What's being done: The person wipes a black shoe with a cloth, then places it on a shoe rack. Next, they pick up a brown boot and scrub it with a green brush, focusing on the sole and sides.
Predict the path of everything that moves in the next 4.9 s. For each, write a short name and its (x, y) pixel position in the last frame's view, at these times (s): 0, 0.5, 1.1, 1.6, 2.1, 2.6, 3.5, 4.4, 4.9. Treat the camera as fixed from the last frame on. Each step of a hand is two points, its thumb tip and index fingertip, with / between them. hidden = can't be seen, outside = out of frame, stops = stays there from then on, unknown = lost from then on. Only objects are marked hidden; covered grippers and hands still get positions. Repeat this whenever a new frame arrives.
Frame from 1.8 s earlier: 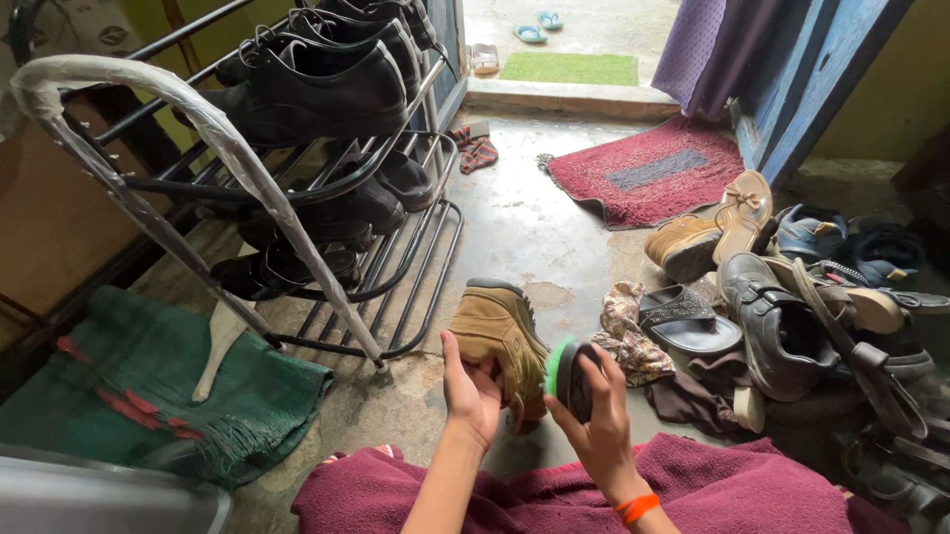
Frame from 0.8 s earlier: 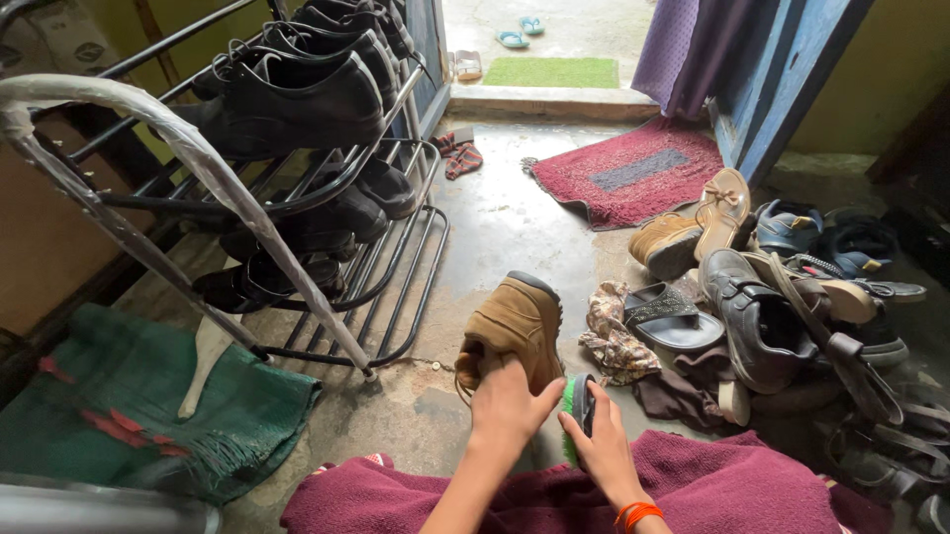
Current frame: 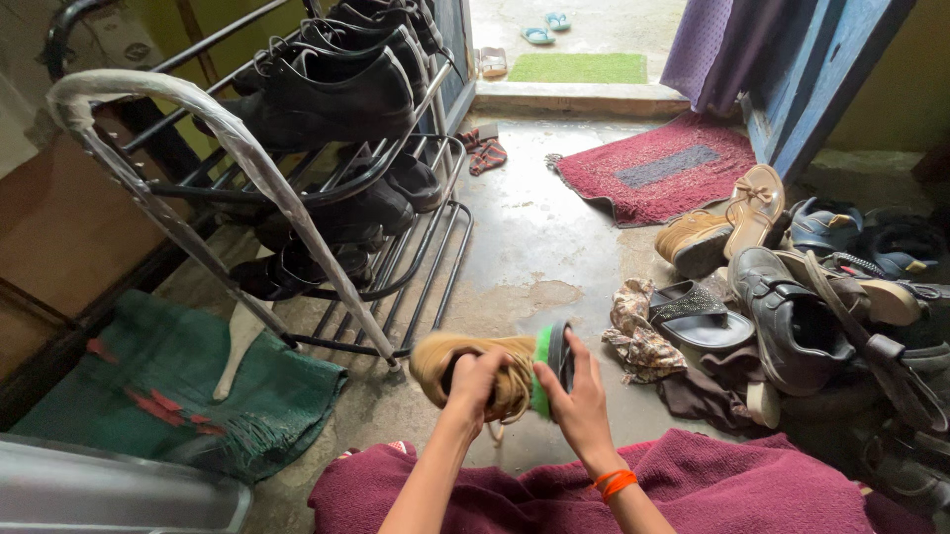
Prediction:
brown lace-up boot: (482, 374) (536, 396) (544, 405) (527, 386) (515, 375) (516, 387) (523, 391) (534, 393) (531, 394)
green-bristled scrub brush: (552, 366) (574, 373) (573, 405) (562, 399) (556, 357) (563, 351) (574, 368) stops
left hand: (504, 357)/(508, 366) (506, 359)/(539, 367) (504, 356)/(543, 373) (479, 358)/(518, 360) (482, 350)/(509, 358) (493, 358)/(516, 363) (503, 354)/(518, 365) (510, 353)/(523, 366) (513, 352)/(530, 366)
right hand: (538, 368)/(567, 330) (564, 386)/(577, 347) (565, 409)/(580, 369) (556, 402)/(577, 366) (540, 364)/(559, 333) (542, 362)/(562, 329) (551, 376)/(578, 355) (557, 406)/(573, 367) (558, 385)/(569, 353)

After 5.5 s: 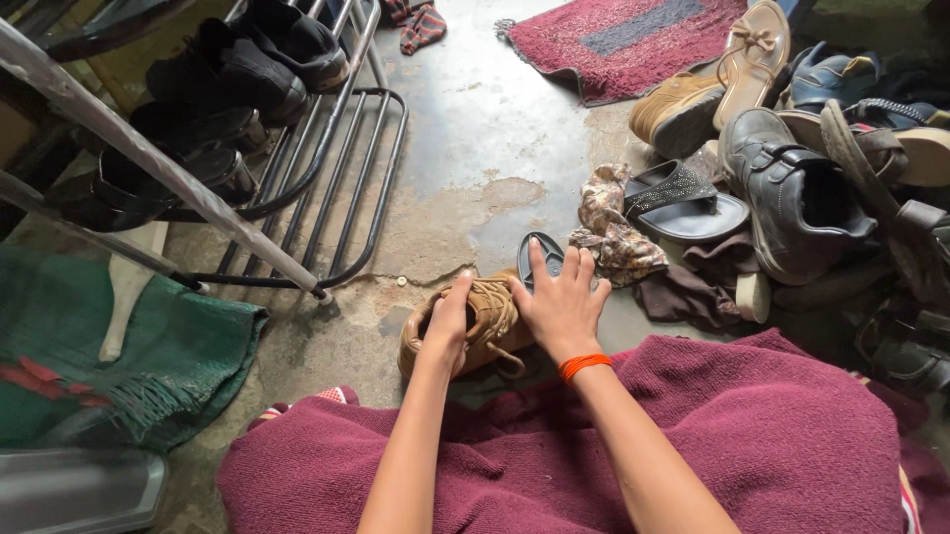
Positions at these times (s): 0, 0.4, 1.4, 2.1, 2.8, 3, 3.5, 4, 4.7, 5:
green-bristled scrub brush: (540, 268) (541, 262) (531, 254) (527, 247) (532, 234) (527, 245) (539, 296) (540, 282) (535, 248) (534, 245)
right hand: (511, 283)/(535, 242) (512, 272)/(539, 237) (506, 257)/(531, 231) (505, 247)/(533, 217) (510, 242)/(534, 212) (508, 256)/(526, 225) (512, 312)/(539, 272) (516, 294)/(536, 258) (511, 256)/(532, 229) (512, 256)/(530, 223)

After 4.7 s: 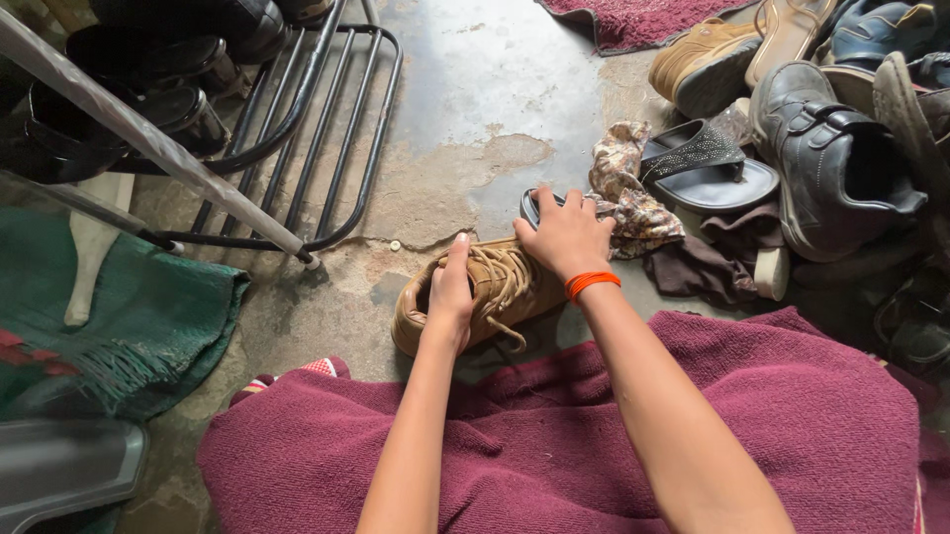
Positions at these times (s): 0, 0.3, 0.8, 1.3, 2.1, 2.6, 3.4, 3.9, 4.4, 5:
green-bristled scrub brush: (543, 217) (543, 213) (556, 277) (550, 234) (569, 192) (581, 281) (564, 212) (576, 185) (515, 347) (522, 363)
left hand: (459, 238)/(492, 253) (459, 237)/(491, 257) (459, 232)/(478, 283) (458, 232)/(484, 276) (458, 232)/(474, 281) (456, 230)/(472, 284) (453, 223)/(486, 266) (451, 231)/(487, 269) (451, 230)/(491, 266) (484, 348)/(462, 304)
right hand: (517, 225)/(540, 196) (518, 226)/(540, 189) (528, 290)/(549, 251) (524, 246)/(545, 213) (550, 197)/(569, 170) (556, 288)/(590, 251) (539, 222)/(565, 192) (555, 188)/(583, 164) (512, 326)/(544, 307) (534, 330)/(544, 319)

